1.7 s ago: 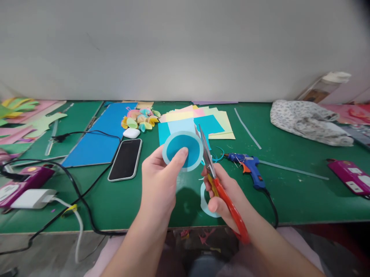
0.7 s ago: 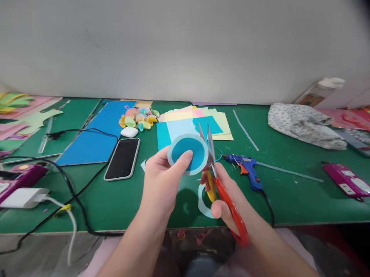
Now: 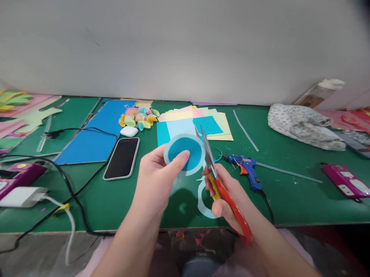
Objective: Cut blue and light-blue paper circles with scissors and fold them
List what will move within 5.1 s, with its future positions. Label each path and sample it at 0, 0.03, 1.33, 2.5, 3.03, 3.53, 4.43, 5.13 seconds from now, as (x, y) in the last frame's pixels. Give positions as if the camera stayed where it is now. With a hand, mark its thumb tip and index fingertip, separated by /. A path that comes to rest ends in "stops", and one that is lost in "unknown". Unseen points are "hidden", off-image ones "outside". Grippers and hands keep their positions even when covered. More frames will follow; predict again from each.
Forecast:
scissors with red and yellow handles: hidden hidden (219, 178) (219, 179) (222, 181) (224, 181) (228, 181) (258, 160)
stacked blue and light-blue paper circles: (184, 154) (184, 154) (189, 159) (187, 159) (184, 160) (183, 162) (190, 167) (189, 161)
left hand: (189, 151)/(184, 154) (189, 151)/(184, 154) (198, 155)/(193, 159) (195, 155)/(189, 162) (192, 158)/(186, 163) (191, 160)/(186, 163) (197, 165)/(192, 168) (196, 160)/(191, 166)

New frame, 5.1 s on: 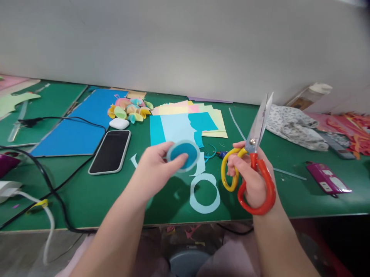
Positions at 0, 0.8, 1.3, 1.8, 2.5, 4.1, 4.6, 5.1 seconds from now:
scissors with red and yellow handles: (253, 156) (238, 158) (210, 178) (209, 180) (208, 180) hidden (207, 180) hidden
stacked blue and light-blue paper circles: (183, 156) (203, 163) (181, 149) (183, 151) (183, 150) (182, 150) (180, 148) (177, 147)
left hand: (190, 155)/(184, 161) (208, 160)/(205, 163) (185, 145)/(182, 149) (185, 149)/(184, 153) (185, 149)/(182, 156) (184, 149)/(182, 157) (182, 146)/(180, 154) (181, 144)/(179, 151)
right hand: (232, 155)/(235, 149) (216, 162)/(223, 152) (209, 218)/(195, 164) (185, 220)/(193, 166) (207, 218)/(192, 170) unknown

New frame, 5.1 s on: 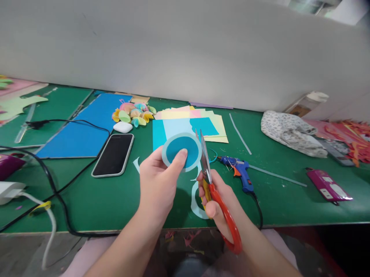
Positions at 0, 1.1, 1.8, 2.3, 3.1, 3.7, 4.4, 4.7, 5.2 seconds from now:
scissors with red and yellow handles: hidden (211, 185) (212, 186) (213, 186) (235, 171) (221, 167) (218, 169) (216, 177) (214, 179)
stacked blue and light-blue paper circles: (182, 152) (178, 151) (176, 151) (174, 152) (197, 164) (189, 156) (187, 155) (190, 157) (187, 156)
left hand: (186, 149)/(183, 155) (182, 149)/(178, 152) (180, 149)/(176, 152) (180, 149)/(176, 153) (203, 162)/(198, 168) (194, 153)/(191, 157) (193, 153)/(190, 156) stops

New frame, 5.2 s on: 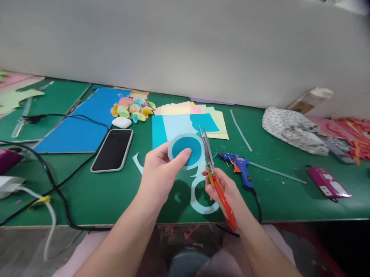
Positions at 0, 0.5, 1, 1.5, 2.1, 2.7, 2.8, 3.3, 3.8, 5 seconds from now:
scissors with red and yellow handles: (213, 175) (213, 175) (213, 176) (213, 176) (213, 177) (214, 177) (214, 177) (218, 180) stops
right hand: (200, 185)/(203, 178) (200, 184)/(201, 179) (202, 184)/(202, 178) (203, 183)/(202, 180) (205, 183)/(202, 181) (205, 185)/(203, 186) (205, 186)/(203, 187) (205, 192)/(209, 189) (216, 197)/(206, 185) (219, 198)/(209, 188)

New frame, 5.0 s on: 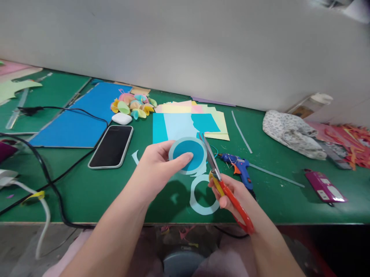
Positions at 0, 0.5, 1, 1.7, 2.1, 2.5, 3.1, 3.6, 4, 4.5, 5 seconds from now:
scissors with red and yellow handles: (221, 182) (225, 184) (223, 183) (224, 183) (223, 184) (225, 186) (227, 188) (228, 189) (228, 188) (224, 190) (224, 190)
stacked blue and light-blue paper circles: (188, 155) (189, 159) (190, 160) (191, 160) (190, 161) (189, 163) (188, 166) (187, 168) stops
left hand: (197, 153)/(191, 155) (196, 159)/(192, 157) (197, 163)/(192, 162) (198, 160)/(194, 162) (196, 167)/(195, 162) (195, 166)/(192, 164) (196, 166)/(192, 170) (194, 166)/(191, 172) stops
right hand: (222, 199)/(210, 188) (221, 206)/(216, 192) (219, 195)/(211, 187) (229, 211)/(213, 190) (227, 207)/(215, 191) (214, 191)/(216, 192) (219, 194)/(223, 198) (218, 206)/(224, 199) (220, 204)/(224, 199) (216, 196)/(215, 195) (216, 201)/(214, 197)

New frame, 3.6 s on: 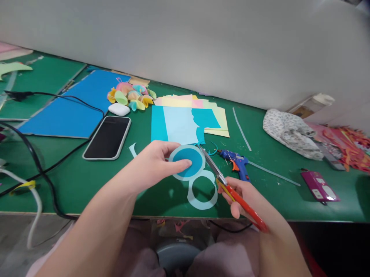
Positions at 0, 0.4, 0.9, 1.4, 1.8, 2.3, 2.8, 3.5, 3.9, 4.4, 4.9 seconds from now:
scissors with red and yellow handles: (227, 185) (227, 185) (223, 185) (222, 186) (224, 187) (225, 188) (223, 188) (222, 189) (223, 190) (237, 181) (246, 199)
stacked blue and light-blue paper circles: (187, 162) (186, 164) (186, 164) (186, 165) (186, 168) (185, 172) (185, 171) (184, 173) (183, 175) (183, 173) (188, 169)
left hand: (194, 161)/(190, 167) (192, 164)/(189, 167) (194, 164)/(189, 170) (195, 164)/(191, 168) (194, 169)/(189, 173) (193, 173)/(187, 176) (192, 174)/(187, 175) (193, 172)/(186, 177) (192, 174)/(185, 179) (192, 174)/(186, 178) (197, 171)/(193, 169)
right hand: (217, 201)/(222, 195) (218, 200)/(222, 195) (215, 192)/(213, 190) (214, 196)/(212, 192) (218, 196)/(220, 198) (221, 217)/(223, 199) (216, 196)/(217, 197) (216, 196)/(218, 199) (220, 206)/(221, 202) (227, 198)/(227, 188) (225, 203)/(238, 181)

